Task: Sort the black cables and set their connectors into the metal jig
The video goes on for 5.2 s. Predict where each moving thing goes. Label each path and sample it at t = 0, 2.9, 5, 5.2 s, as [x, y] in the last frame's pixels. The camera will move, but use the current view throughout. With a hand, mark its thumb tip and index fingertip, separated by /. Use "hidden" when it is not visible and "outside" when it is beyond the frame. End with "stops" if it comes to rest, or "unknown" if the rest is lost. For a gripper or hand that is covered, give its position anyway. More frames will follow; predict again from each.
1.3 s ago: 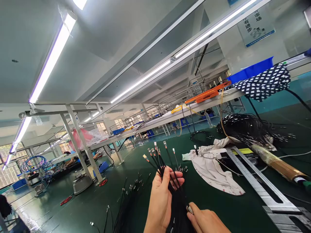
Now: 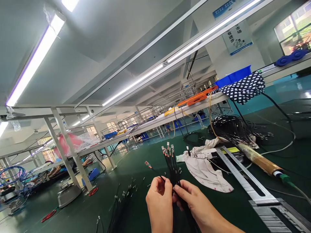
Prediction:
bunch of black cables with metal connectors: [173, 176] outside [164, 165] [178, 164]
left hand: [170, 177]/[170, 184] outside [160, 175]/[169, 170] [180, 172]/[180, 170]

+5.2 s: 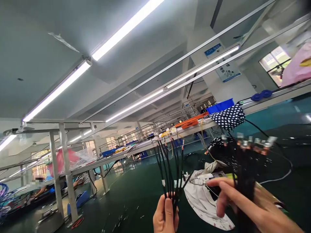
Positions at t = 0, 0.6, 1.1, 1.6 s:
bunch of black cables with metal connectors: [170, 189] [195, 184] [203, 176] [197, 175]
left hand: [170, 197]/[173, 195] [168, 197]/[173, 184] [192, 199]/[194, 199] [196, 199]/[197, 199]

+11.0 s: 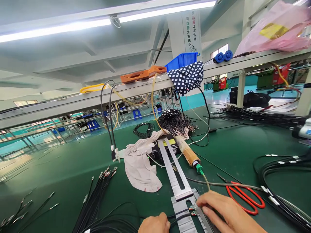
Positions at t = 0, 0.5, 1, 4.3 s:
bunch of black cables with metal connectors: [126, 226] [119, 227] [121, 228] [123, 226]

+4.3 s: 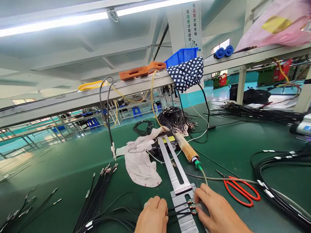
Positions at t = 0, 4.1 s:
left hand: [157, 218]/[167, 219] [178, 232]/[182, 223]

